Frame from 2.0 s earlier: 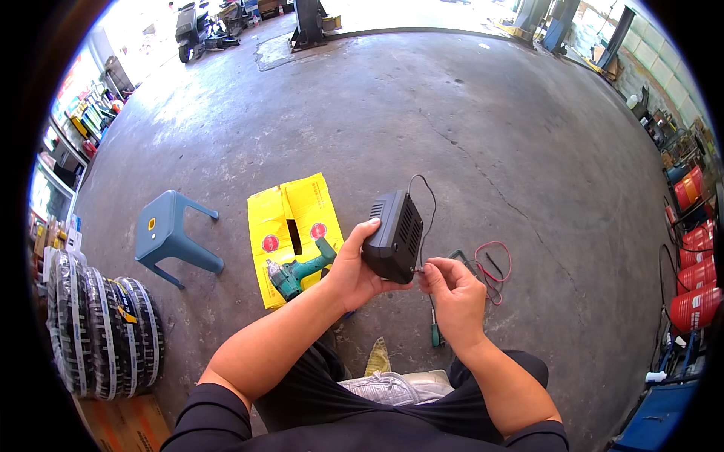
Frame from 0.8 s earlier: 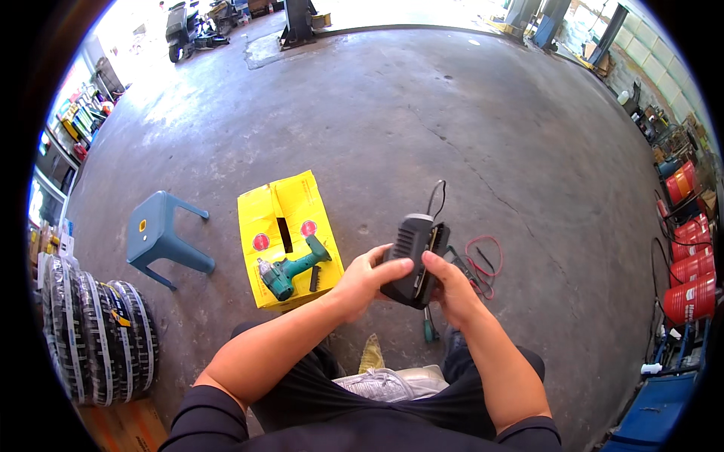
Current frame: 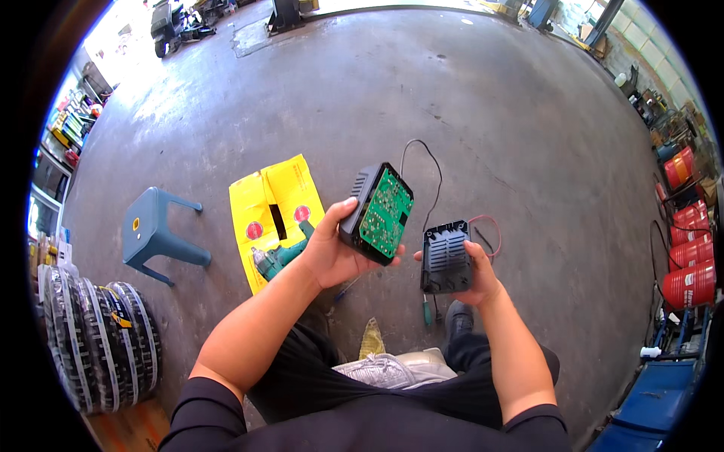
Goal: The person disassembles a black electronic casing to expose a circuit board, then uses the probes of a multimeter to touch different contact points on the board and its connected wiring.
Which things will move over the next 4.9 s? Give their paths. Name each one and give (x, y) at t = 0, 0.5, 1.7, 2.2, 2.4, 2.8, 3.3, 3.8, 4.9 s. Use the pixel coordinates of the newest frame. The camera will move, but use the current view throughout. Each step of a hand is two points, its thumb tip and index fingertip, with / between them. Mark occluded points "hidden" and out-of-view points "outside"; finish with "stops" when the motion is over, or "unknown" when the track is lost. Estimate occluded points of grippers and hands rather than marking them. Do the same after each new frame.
black plastic charger housing: (368, 209) (362, 211) (373, 208) (375, 210) (393, 228) (407, 252) (402, 240) (390, 219) (369, 222)
flat black plastic cover: (446, 258) (405, 303) (405, 290) stops
green and beige circuit board: (386, 212) (382, 213) (392, 214) (393, 215) (410, 232) (424, 265) (449, 267) (459, 265) (436, 286)
black power cord with plug: (437, 167) (419, 184) (444, 182) (440, 160) (440, 161) (464, 180) (447, 189) (461, 204) (455, 230)
left hand: (350, 196)/(393, 206) (351, 198)/(388, 211) (356, 196)/(400, 210) (362, 204)/(394, 205) (389, 232)/(405, 221) (404, 263)/(406, 233) (392, 224)/(423, 236) (359, 215)/(413, 218) (323, 193)/(394, 201)
right hand: (469, 239)/(431, 244) (406, 301)/(401, 310) (421, 308)/(422, 309) (441, 186)/(434, 197) (418, 239)/(432, 221) (421, 278)/(415, 243) (461, 278)/(427, 253) (471, 291)/(447, 230) (450, 302)/(433, 240)

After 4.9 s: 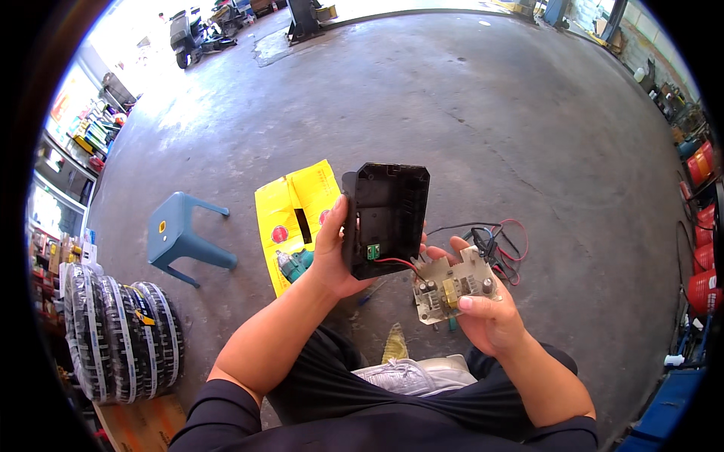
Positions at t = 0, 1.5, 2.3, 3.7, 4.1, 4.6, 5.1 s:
black plastic charger housing: (386, 220) (443, 248) (394, 231) (423, 271) (425, 276) (432, 283) (415, 296)
green and beige circuit board: (454, 286) hidden (469, 285) (514, 282) (508, 284) (492, 287) (476, 286)
black power cord with plug: (473, 228) hidden (490, 229) (539, 221) (535, 220) (514, 216) (487, 213)
left hand: (339, 192)/(411, 200) (445, 301)/(392, 196) (340, 208)/(407, 204) (397, 242)/(415, 248) (408, 258)/(407, 250) (438, 290)/(437, 272) (435, 292)/(433, 286)
right hand: (467, 302)/(452, 240) (476, 266)/(446, 251) (475, 285)/(475, 243) (519, 304)/(542, 228) (510, 311)/(534, 232) (485, 310)/(508, 239) (467, 309)/(488, 236)

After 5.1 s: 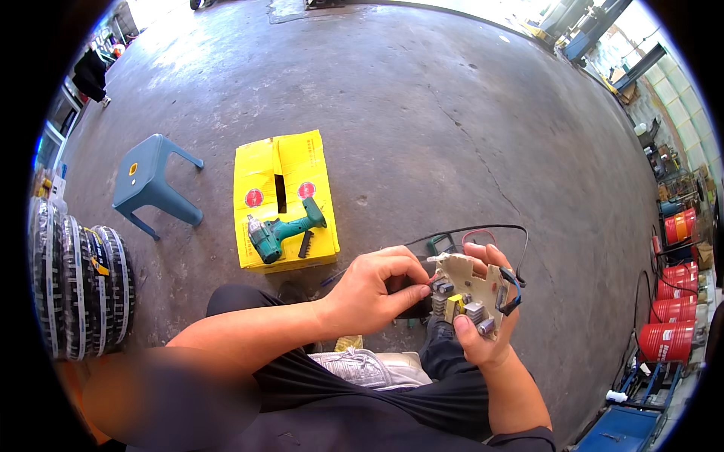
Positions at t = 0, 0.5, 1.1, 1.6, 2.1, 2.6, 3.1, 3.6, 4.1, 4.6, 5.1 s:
black plastic charger housing: (407, 294) (406, 299) (401, 304) (390, 304) (401, 309) (402, 304) (396, 308) (399, 312) (404, 295) (393, 302) (386, 305)
green and beige circuit board: (468, 294) (453, 290) (447, 297) (442, 299) (448, 299) (433, 300) (435, 300) (435, 301) (428, 290) (390, 300) (392, 281)
black power cord with plug: (496, 226) (477, 222) (476, 229) (467, 228) (467, 224) (455, 218) (462, 218) (462, 218) (456, 232) (424, 236) (408, 232)
left hand: (423, 292)/(423, 286) (418, 280)/(411, 277) (413, 263)/(406, 266) (411, 256)/(408, 279) (416, 270)/(423, 254) (415, 281)/(421, 281) (415, 279)/(423, 277) (413, 272)/(424, 276) (395, 290)/(411, 262) (388, 331)/(392, 300) (379, 293)/(387, 292)
right hand: (458, 315)/(491, 248) (447, 308)/(475, 249) (436, 319)/(464, 261) (435, 323)/(458, 264) (437, 315)/(460, 257) (421, 312)/(440, 262) (423, 313)/(441, 263) (423, 315)/(442, 267) (414, 299)/(443, 265) (374, 317)/(407, 285) (482, 305)/(487, 305)

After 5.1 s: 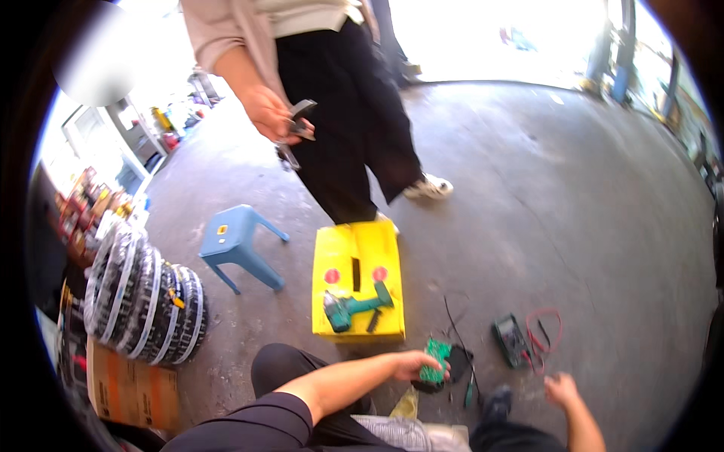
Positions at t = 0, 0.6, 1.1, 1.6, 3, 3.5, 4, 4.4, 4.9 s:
black plastic charger housing: (428, 382) (420, 390) (417, 384) (416, 388) (416, 389) (405, 397) (404, 391) (406, 394) (409, 400)
green and beige circuit board: (434, 360) (421, 365) (426, 361) (430, 366) (429, 364) (422, 378) (410, 375) (411, 379) (416, 384)
black power cord with plug: (450, 316) (430, 302) (427, 299) (429, 301) (428, 302) (432, 313) (438, 325) (435, 318) (434, 319)
red multimeter probe with lead: (536, 339) (536, 339) (536, 339) (536, 339) (536, 339) (536, 339) (536, 339) (536, 339) (520, 344)
black multimeter probe with lead: (544, 332) (544, 332) (544, 332) (544, 332) (544, 332) (544, 332) (544, 332) (544, 332) (519, 348)
left hand: (421, 371)/(430, 370) (427, 367)/(432, 367) (433, 364)/(437, 363) (440, 370)/(443, 369) (436, 368)/(439, 367) (427, 379)/(427, 380) (415, 379)/(416, 378) (416, 380)/(417, 381) (421, 385)/(420, 386)
right hand: (526, 381)/(532, 381) (528, 367)/(532, 376) (473, 303)/(478, 267) (331, 88)/(351, 83) (350, 122)/(358, 134) (534, 375)/(539, 375) (515, 364)/(519, 360) (525, 341)/(534, 330) (523, 355)/(526, 353)

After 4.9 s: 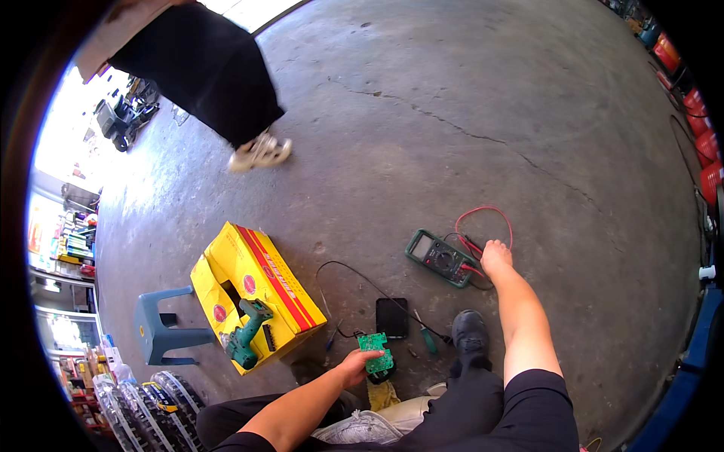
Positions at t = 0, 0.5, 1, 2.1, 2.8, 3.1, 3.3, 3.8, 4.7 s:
black plastic charger housing: (379, 374) (381, 369) (389, 364) (381, 364) (370, 371) (361, 363) (364, 355) (383, 371) (395, 373)
green and beige circuit board: (376, 353) (371, 349) (376, 347) (367, 352) (341, 362) (344, 378) (359, 375) (382, 351) (382, 349)
black power cord with plug: (353, 271) (350, 271) (354, 267) (347, 267) (344, 270) (349, 276) (349, 270) (368, 223) (376, 233)
red multimeter probe with lead: (474, 245) (568, 218) (676, 249) (419, 288) (423, 304) (441, 305) (428, 331) (441, 294) (416, 313)
black multimeter probe with lead: (477, 247) (574, 240) (684, 283) hidden (451, 312) (453, 308) (433, 326) (453, 297) hidden
left hand: (380, 353)/(383, 351) (382, 350)/(385, 345) (380, 348)/(381, 345) (375, 356)/(377, 351) (366, 362)/(371, 346) (365, 369)/(370, 357) (372, 372)/(375, 362) (391, 356)/(389, 346) (428, 341)/(434, 342)
right hand: (488, 251)/(491, 246) (556, 235)/(554, 230) (666, 251)/(660, 247) (436, 284)/(429, 269) (440, 315)/(440, 320) (442, 318)/(452, 312) (435, 333)/(442, 325) (439, 304)/(448, 308) (419, 327)/(422, 332)

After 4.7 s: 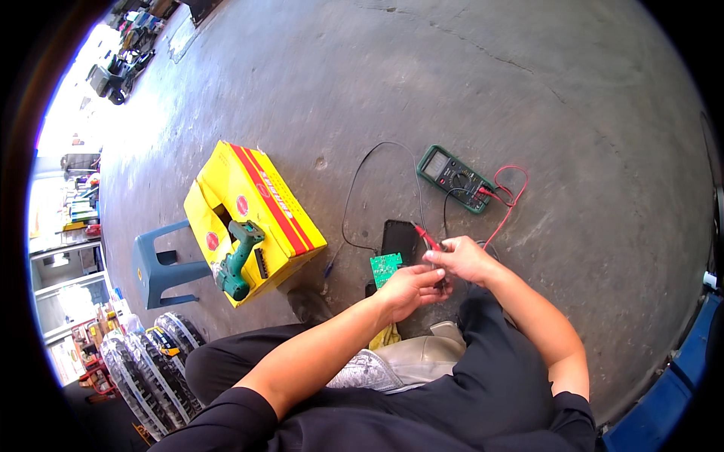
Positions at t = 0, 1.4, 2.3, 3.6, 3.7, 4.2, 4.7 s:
black power cord with plug: (387, 142) (396, 137) (393, 139) (411, 138) (413, 140) (415, 137) (437, 140)
red multimeter probe with lead: (428, 237) (435, 274) (424, 261) (403, 247) (403, 250) (407, 243) (392, 244)
left hand: (438, 272)/(445, 273) (418, 262)/(419, 259) (418, 262)/(421, 241) (390, 242)/(395, 232) (391, 243)/(395, 232) (396, 242)/(400, 229) (379, 234)/(393, 238)
right hand: (430, 254)/(433, 260) (430, 279)/(439, 280) (423, 252)/(419, 270) (411, 256)/(402, 251) (414, 258)/(404, 253) (417, 254)/(408, 244) (406, 250)/(399, 243)

